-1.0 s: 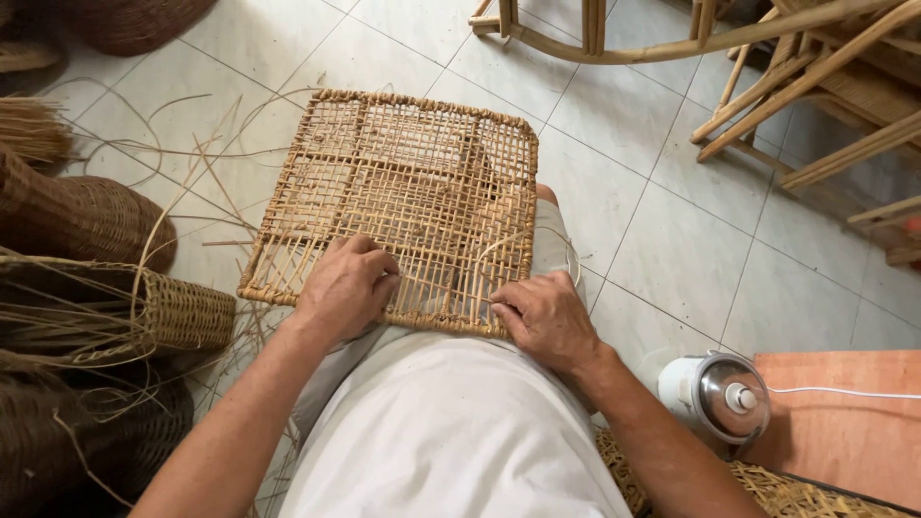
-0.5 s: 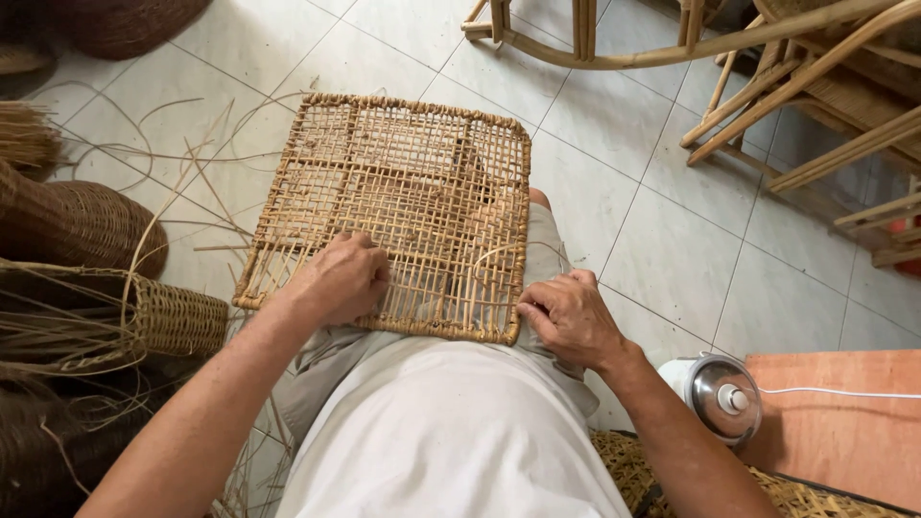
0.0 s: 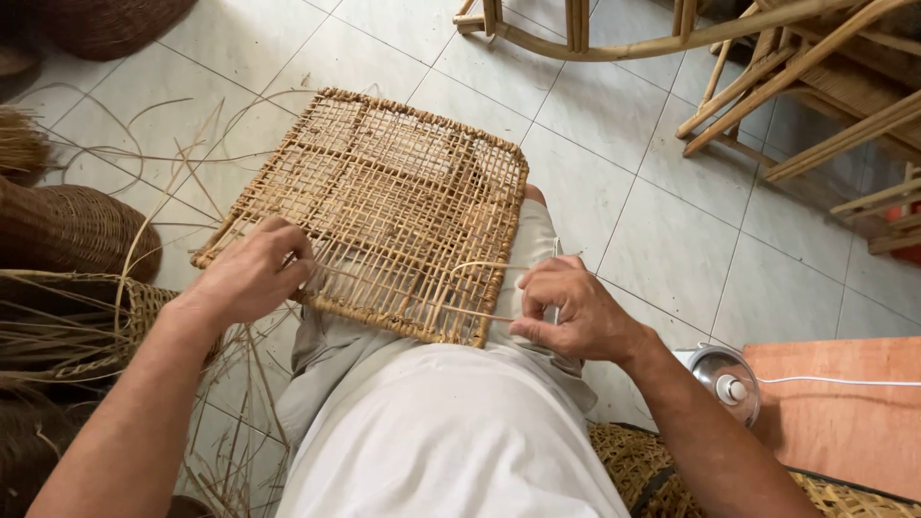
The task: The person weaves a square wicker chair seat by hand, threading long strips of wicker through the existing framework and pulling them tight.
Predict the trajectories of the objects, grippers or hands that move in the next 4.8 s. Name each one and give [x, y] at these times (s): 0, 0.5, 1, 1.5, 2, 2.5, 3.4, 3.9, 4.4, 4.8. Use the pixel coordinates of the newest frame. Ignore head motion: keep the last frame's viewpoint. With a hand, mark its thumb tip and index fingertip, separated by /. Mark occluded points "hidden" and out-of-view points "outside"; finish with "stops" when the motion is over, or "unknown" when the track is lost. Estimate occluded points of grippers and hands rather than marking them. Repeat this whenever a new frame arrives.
square woven wicker chair seat: [377, 213] [387, 204] [377, 206] [395, 212] [413, 225] [410, 226] [412, 231] [413, 234] [413, 238] [421, 230]
long thin wicker strip: [410, 296] [394, 283] [388, 281] [404, 290] [425, 295] [437, 302] [398, 302] [397, 303] [393, 304] [424, 305]
left hand: [315, 269]/[308, 268] [297, 265]/[288, 263] [255, 229]/[230, 218] [256, 236]/[248, 239] [339, 287]/[341, 240] [388, 295]/[385, 296] [503, 357]/[496, 340] [540, 341]/[527, 334] [507, 303]/[502, 307] [384, 302]/[382, 288]
right hand: [510, 322]/[537, 326] [506, 325]/[535, 328] [545, 264]/[535, 264] [524, 246]/[519, 221] [546, 297]/[540, 253] [524, 282]/[511, 299] [510, 283]/[510, 300] [513, 279]/[507, 295] [531, 293]/[533, 310] [561, 273]/[558, 312]

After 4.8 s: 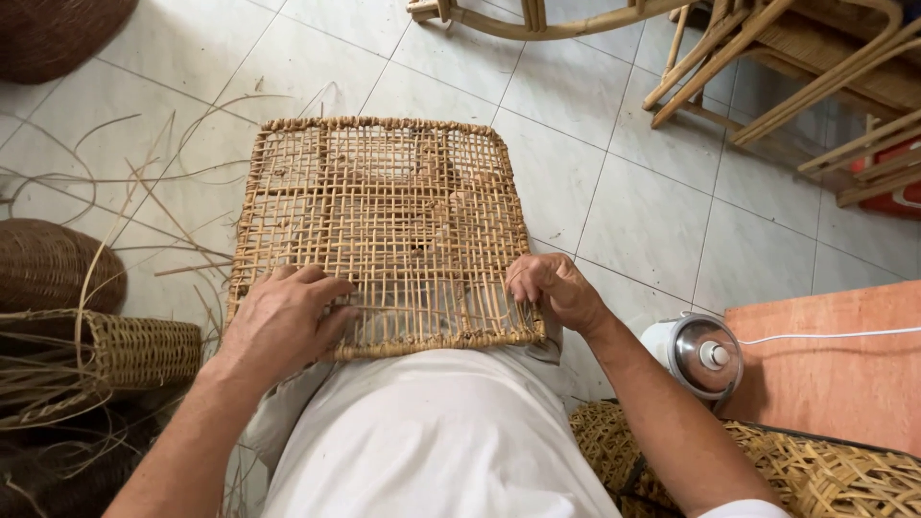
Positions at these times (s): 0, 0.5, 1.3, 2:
long thin wicker strip: [396, 309] [376, 281] [401, 306] [403, 306]
left hand: [353, 311]/[351, 296] [232, 277]/[233, 275] [367, 318]/[361, 312] [376, 308]/[361, 304]
right hand: [531, 262]/[534, 301] [493, 285]/[522, 306] [498, 300]/[494, 284] [487, 292]/[480, 283]

